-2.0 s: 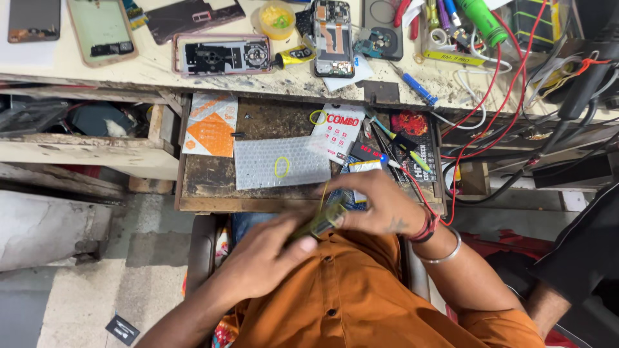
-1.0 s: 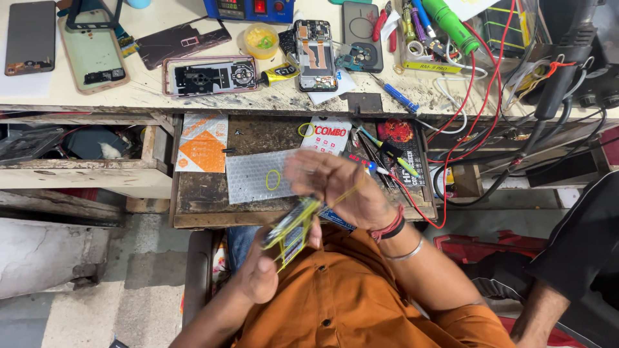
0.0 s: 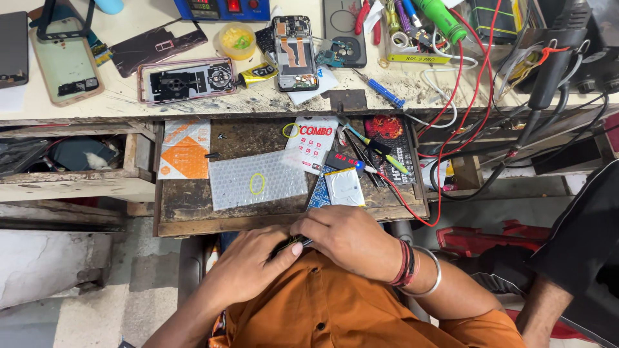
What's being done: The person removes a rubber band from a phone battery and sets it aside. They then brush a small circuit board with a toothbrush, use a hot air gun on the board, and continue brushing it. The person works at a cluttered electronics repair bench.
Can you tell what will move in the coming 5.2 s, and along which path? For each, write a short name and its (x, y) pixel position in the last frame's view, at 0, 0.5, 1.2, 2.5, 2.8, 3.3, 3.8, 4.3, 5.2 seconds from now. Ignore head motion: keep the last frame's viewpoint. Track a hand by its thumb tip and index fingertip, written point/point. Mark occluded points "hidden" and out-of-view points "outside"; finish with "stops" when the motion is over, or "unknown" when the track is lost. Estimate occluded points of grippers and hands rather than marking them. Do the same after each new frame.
black phone wrapped in yellow bands: (295, 241) (278, 244) (178, 255) (231, 239) (216, 251) (264, 239) (298, 243) (299, 260) (262, 246)
yellow rubber band: (257, 184) (257, 184) (257, 184) (263, 212) (298, 196) (324, 198) (326, 222) (305, 239) (313, 219)
left hand: (298, 247)/(288, 241) (261, 238)/(287, 246) (172, 258)/(190, 240) (226, 238)/(245, 223) (203, 248)/(227, 234) (266, 244)/(279, 241) (285, 259)/(302, 237) (305, 274)/(290, 255) (232, 255)/(288, 232)
right hand: (307, 246)/(300, 233) (318, 235)/(307, 220) (272, 191)/(271, 181) (262, 213)/(257, 198) (329, 158)/(320, 154) (306, 212)/(296, 187) (309, 240)/(305, 228) (305, 265)/(289, 243) (310, 201)/(247, 189)

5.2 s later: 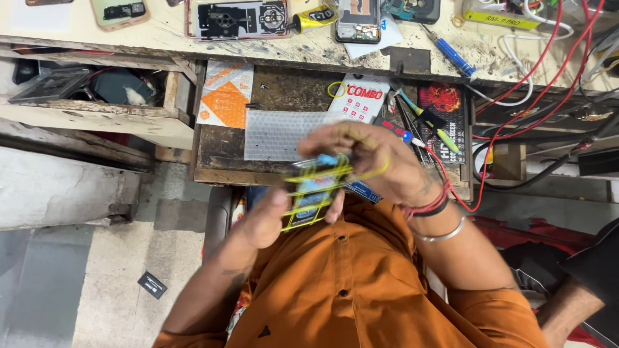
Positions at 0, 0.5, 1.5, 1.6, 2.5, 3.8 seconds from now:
black phone wrapped in yellow bands: (312, 191) (299, 164) (344, 205) (428, 158) hidden hidden
left hand: (285, 194)/(336, 183) (267, 167)/(321, 153) (255, 185)/(339, 205) (238, 203)/(321, 199) (202, 227)/(196, 214) (198, 196)/(199, 194)
right hand: (390, 144)/(310, 127) (431, 150)/(388, 133) (385, 203)/(388, 190) (442, 185)/(443, 170) outside (428, 207)/(427, 221)

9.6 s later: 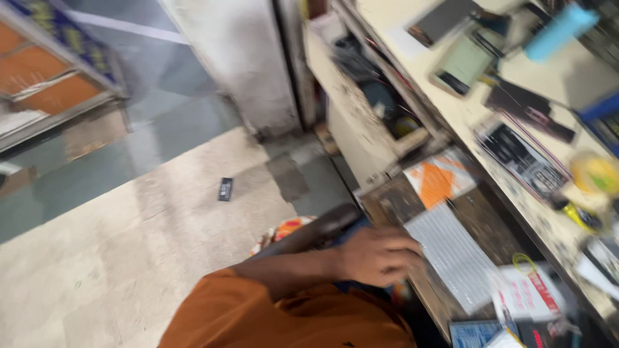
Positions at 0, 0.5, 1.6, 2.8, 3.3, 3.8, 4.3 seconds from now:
small teal circuit board: (214, 145) hidden hidden (463, 267) stops
blue and green toothbrush: hidden hidden outside (475, 319) (473, 320) (466, 316) (453, 319)
left hand: (406, 269)/(418, 265) (495, 277)/(508, 272) (440, 244)/(442, 231) (455, 262)/(467, 251) (456, 268)/(466, 251) stops

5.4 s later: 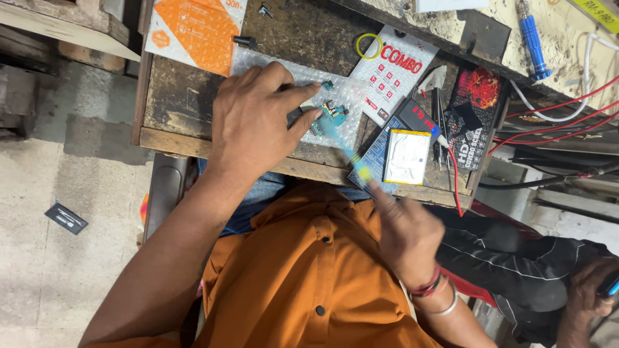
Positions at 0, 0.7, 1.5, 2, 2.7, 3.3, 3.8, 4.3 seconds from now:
blue and green toothbrush: (356, 160) (364, 158) (362, 158) (345, 170) (353, 161) (346, 167) (350, 167) (337, 155)
left hand: (317, 115)/(315, 88) (316, 114)/(314, 87) (316, 117)/(314, 89) (314, 116)/(313, 88) (314, 115)/(314, 87) (314, 114)/(313, 88) (301, 102)/(313, 88) (302, 104)/(314, 91)
right hand: (381, 204)/(373, 180) (382, 208)/(371, 184) (383, 210)/(370, 182) (374, 209)/(365, 183) (379, 204)/(371, 178) (375, 211)/(368, 185) (375, 209)/(361, 182) (371, 210)/(354, 180)

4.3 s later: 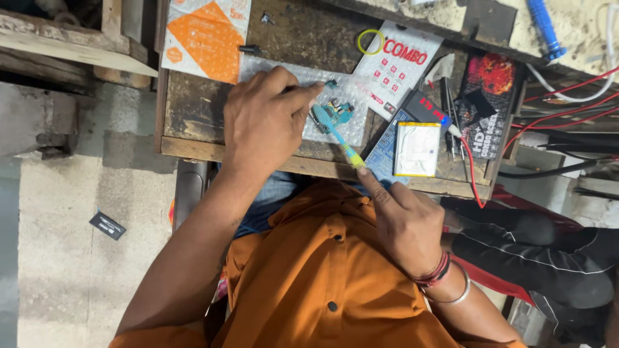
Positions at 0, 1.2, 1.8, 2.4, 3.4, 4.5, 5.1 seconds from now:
small teal circuit board: (332, 108) (334, 109) (335, 108) (334, 111) (336, 113) (335, 123) (336, 128)
blue and green toothbrush: (348, 151) (350, 154) (348, 156) (352, 162) (352, 157) (357, 171) (356, 171)
left hand: (311, 103)/(321, 90) (310, 103)/(321, 90) (312, 101)/(322, 89) (310, 102)/(322, 88) (312, 104)/(322, 93) (317, 109)/(325, 100) (319, 113)/(329, 103)
right hand: (386, 203)/(366, 174) (386, 207)/(367, 176) (389, 205)/(367, 176) (382, 207)/(365, 178) (386, 211)/(367, 179) (391, 220)/(370, 190) (389, 219)/(373, 189)

